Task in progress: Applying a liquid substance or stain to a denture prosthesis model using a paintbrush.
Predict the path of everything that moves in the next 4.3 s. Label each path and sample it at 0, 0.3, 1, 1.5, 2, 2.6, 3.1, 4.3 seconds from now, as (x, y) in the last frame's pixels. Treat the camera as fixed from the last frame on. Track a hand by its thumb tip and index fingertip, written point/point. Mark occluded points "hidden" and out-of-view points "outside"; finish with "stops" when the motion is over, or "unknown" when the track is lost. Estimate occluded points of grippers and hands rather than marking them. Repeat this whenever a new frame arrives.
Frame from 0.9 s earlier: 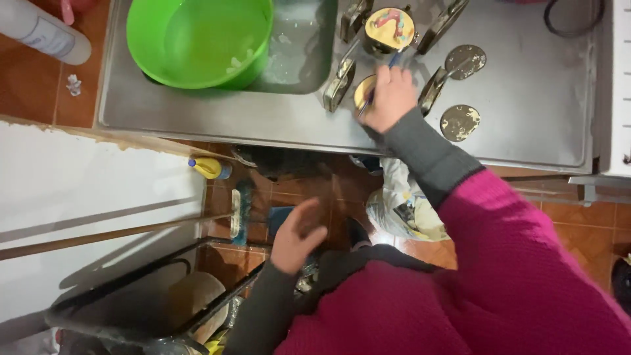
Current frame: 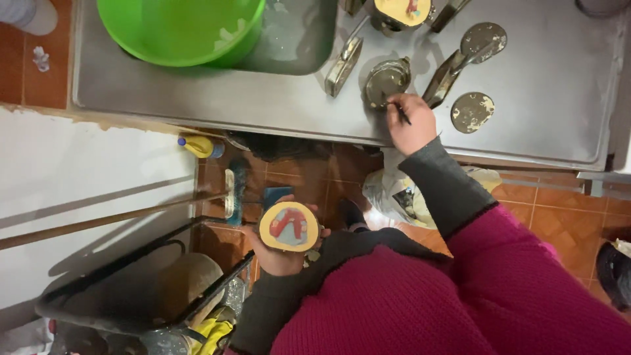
yellow plaster denture mold in flask: (289, 228) (287, 229) (263, 285) outside outside outside outside outside
brass flask ring: (387, 83) (387, 83) (387, 86) (285, 317) outside outside outside hidden
thin blue paintbrush: (400, 111) (397, 112) (396, 81) (299, 268) outside outside outside hidden
left hand: (238, 225)/(291, 198) (235, 228)/(289, 201) (210, 298)/(262, 251) outside outside outside outside outside
right hand: (391, 107)/(391, 100) (393, 107)/(391, 98) (384, 109)/(388, 99) (286, 338)/(289, 321) outside outside outside outside

